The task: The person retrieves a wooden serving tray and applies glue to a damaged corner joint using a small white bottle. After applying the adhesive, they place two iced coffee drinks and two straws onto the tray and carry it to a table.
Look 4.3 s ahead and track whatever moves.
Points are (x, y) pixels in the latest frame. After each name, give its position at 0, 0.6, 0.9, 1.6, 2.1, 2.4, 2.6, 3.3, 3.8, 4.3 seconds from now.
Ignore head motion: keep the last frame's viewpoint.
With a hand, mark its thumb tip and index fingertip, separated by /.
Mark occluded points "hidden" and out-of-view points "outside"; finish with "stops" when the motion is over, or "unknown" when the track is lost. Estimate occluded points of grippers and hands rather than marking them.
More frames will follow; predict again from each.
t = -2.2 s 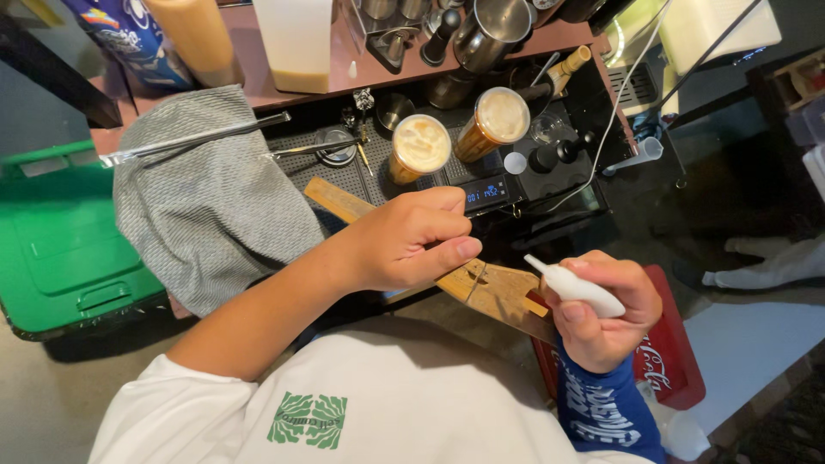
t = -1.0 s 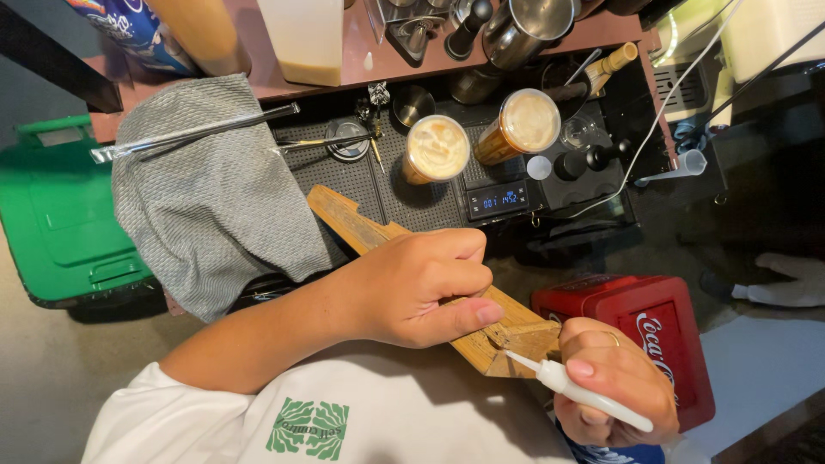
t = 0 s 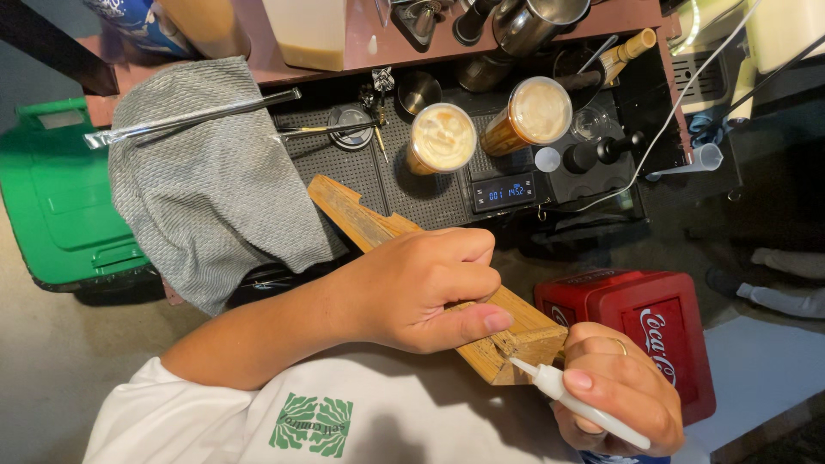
wooden serving tray: (483, 349) (483, 349) (484, 347) (496, 333) (496, 330) (496, 328) (498, 326) (503, 322) stops
small white glue bottle: (584, 403) (583, 401) (587, 399) (617, 393) (629, 402) (632, 396) (638, 392) (638, 395) (663, 371) (653, 366)
left hand: (501, 328)/(458, 306) (502, 325)/(456, 306) (503, 322)/(456, 304) (510, 304)/(464, 293) (510, 298)/(465, 290) (514, 298)/(469, 290) (518, 294)/(474, 290) (524, 293)/(487, 290) stops
right hand: (574, 404)/(585, 372) (585, 410)/(589, 370) (593, 413)/(593, 366) (624, 398)/(623, 359) (629, 405)/(624, 360) (636, 400)/(629, 351) (642, 396)/(643, 351) (637, 402)/(638, 352) (675, 380)/(678, 334) (665, 373)/(666, 328)

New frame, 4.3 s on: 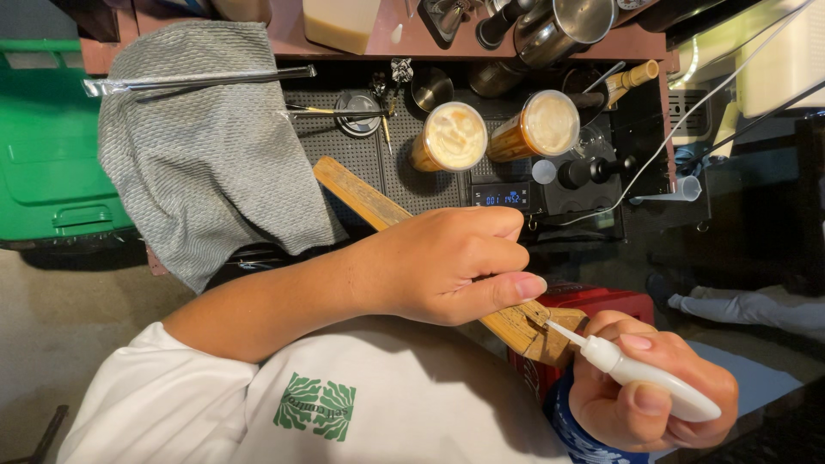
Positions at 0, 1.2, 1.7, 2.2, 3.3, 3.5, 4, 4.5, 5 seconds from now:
small white glue bottle: (646, 376) (599, 404) (601, 404) (606, 405) (648, 376) (644, 376) (644, 375) (640, 383) (635, 389)
right hand: (658, 383)/(659, 341) (596, 392)/(622, 372) (595, 382)/(621, 379) (605, 380)/(626, 376) (657, 387)/(649, 343) (662, 385)/(647, 341) (662, 387)/(648, 341) (656, 391)/(649, 348) (655, 404)/(644, 353)

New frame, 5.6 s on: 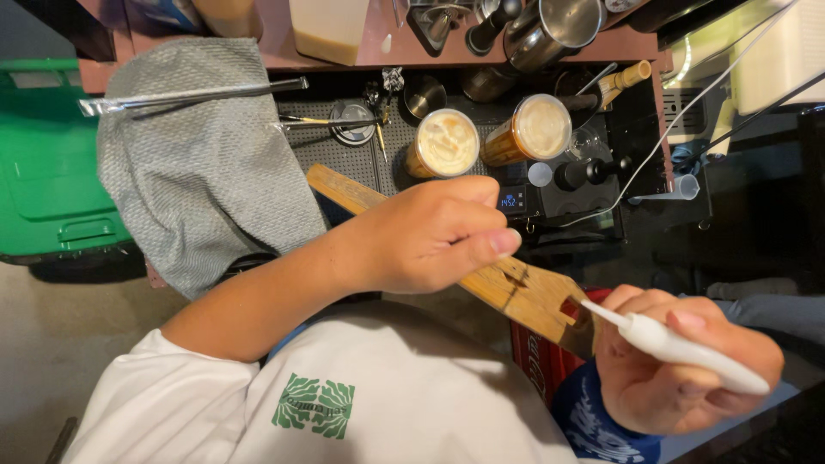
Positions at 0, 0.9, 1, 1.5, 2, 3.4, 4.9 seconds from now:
wooden serving tray: (490, 284) (454, 227) (454, 227) (454, 227) (454, 227) (453, 229) (463, 239)
small white glue bottle: (687, 352) (626, 219) (626, 218) (617, 217) (609, 218) (595, 218) (595, 222)
left hand: (506, 247)/(466, 254) (381, 80)/(417, 75) (360, 88)/(394, 67) (311, 96)/(325, 107) (331, 114)/(365, 108) (425, 184)/(443, 167) (435, 212)/(459, 191)
right hand: (692, 381)/(685, 317) (652, 232)/(613, 205) (652, 229)/(613, 203) (642, 227)/(605, 202) (632, 228)/(596, 204) (621, 227)/(581, 203) (620, 231)/(581, 206)

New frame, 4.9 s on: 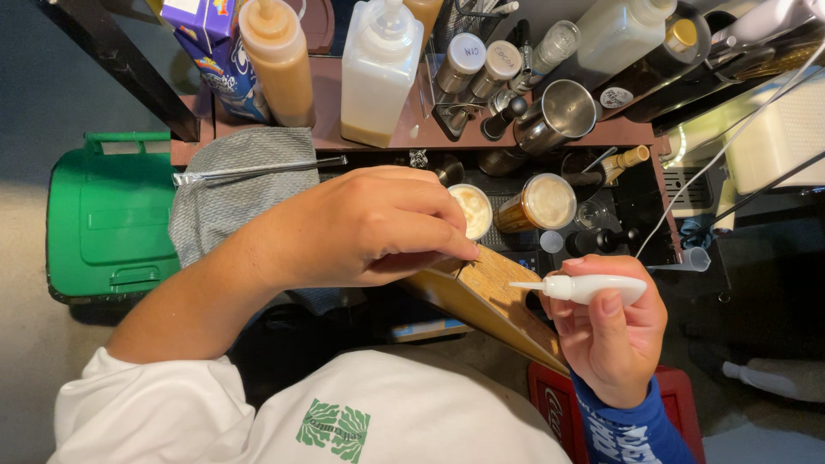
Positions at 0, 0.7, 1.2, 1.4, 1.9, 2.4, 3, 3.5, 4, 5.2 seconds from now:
left hand: (448, 272)/(467, 255) (451, 267)/(467, 253) (453, 262)/(459, 242) (452, 256)/(453, 239) (447, 252)/(447, 237) (452, 258)/(451, 247) (443, 257)/(453, 248) (446, 265)/(459, 254) (457, 264)/(456, 252) (445, 287)/(469, 260)

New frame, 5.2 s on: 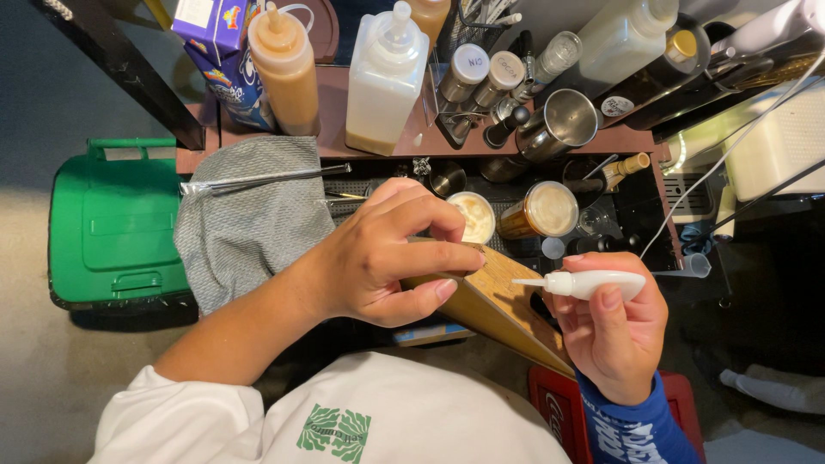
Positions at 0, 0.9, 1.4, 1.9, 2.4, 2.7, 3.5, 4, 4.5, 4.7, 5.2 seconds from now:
small white glue bottle: (590, 284) (585, 282) (601, 281) (607, 280) (606, 280) (606, 278) (577, 271) (571, 274) (566, 270) (564, 266) (577, 264)
left hand: (447, 289)/(470, 262) (479, 310)/(466, 258) (490, 312)/(470, 251) (488, 310)/(473, 257) (491, 311)/(474, 256) (490, 308)/(474, 253) (469, 298)/(459, 249) (463, 299)/(453, 246) (460, 297)/(450, 246) (460, 297)/(450, 246) (465, 294)/(462, 218)
right hand: (611, 290)/(580, 267) (606, 287)/(579, 264) (623, 289)/(592, 268) (627, 284)/(596, 266) (628, 286)/(596, 268) (628, 283)/(595, 265) (597, 276)/(569, 258) (589, 279)/(561, 254) (584, 275)/(557, 252) (582, 272)/(554, 249) (598, 270)/(569, 246)

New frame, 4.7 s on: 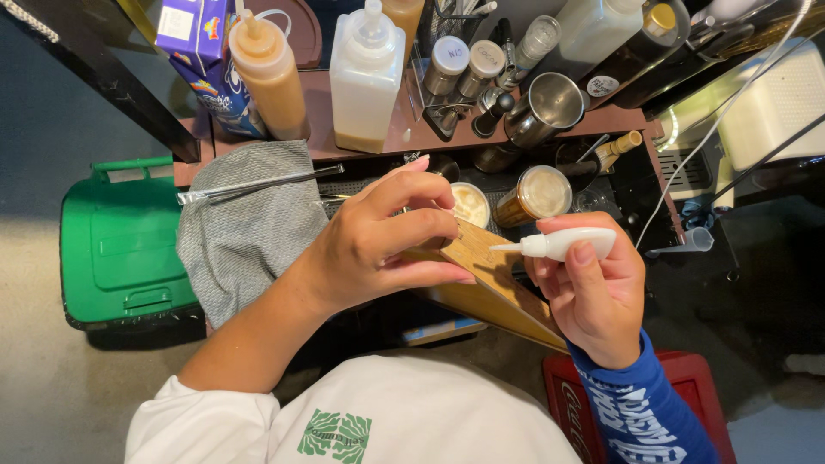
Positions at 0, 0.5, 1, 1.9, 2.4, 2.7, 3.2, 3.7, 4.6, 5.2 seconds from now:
wooden serving tray: (480, 271) (471, 275) (487, 298) (498, 296) (505, 306) (501, 304) (496, 300) (487, 299) (484, 301) (499, 310)
small white glue bottle: (565, 244) (577, 241) (616, 280) (621, 296) (630, 301) (626, 295) (618, 290) (613, 283) (609, 293) (616, 262)
left hand: (464, 281)/(451, 232) (470, 278)/(460, 205) (477, 295)/(499, 253) (539, 313)/(515, 229) (547, 320)/(525, 244) (545, 319)/(523, 241) (540, 314)/(517, 237) (531, 313)/(510, 234) (529, 314)/(508, 236) (541, 323)/(521, 241)
right hand: (583, 247)/(554, 228) (598, 244)/(568, 224) (638, 289)/(606, 268) (641, 309)/(610, 282) (649, 293)/(621, 284) (639, 285)/(614, 278) (630, 282)/(605, 274) (624, 275)/(598, 268) (619, 287)/(601, 277) (612, 245)/(595, 254)

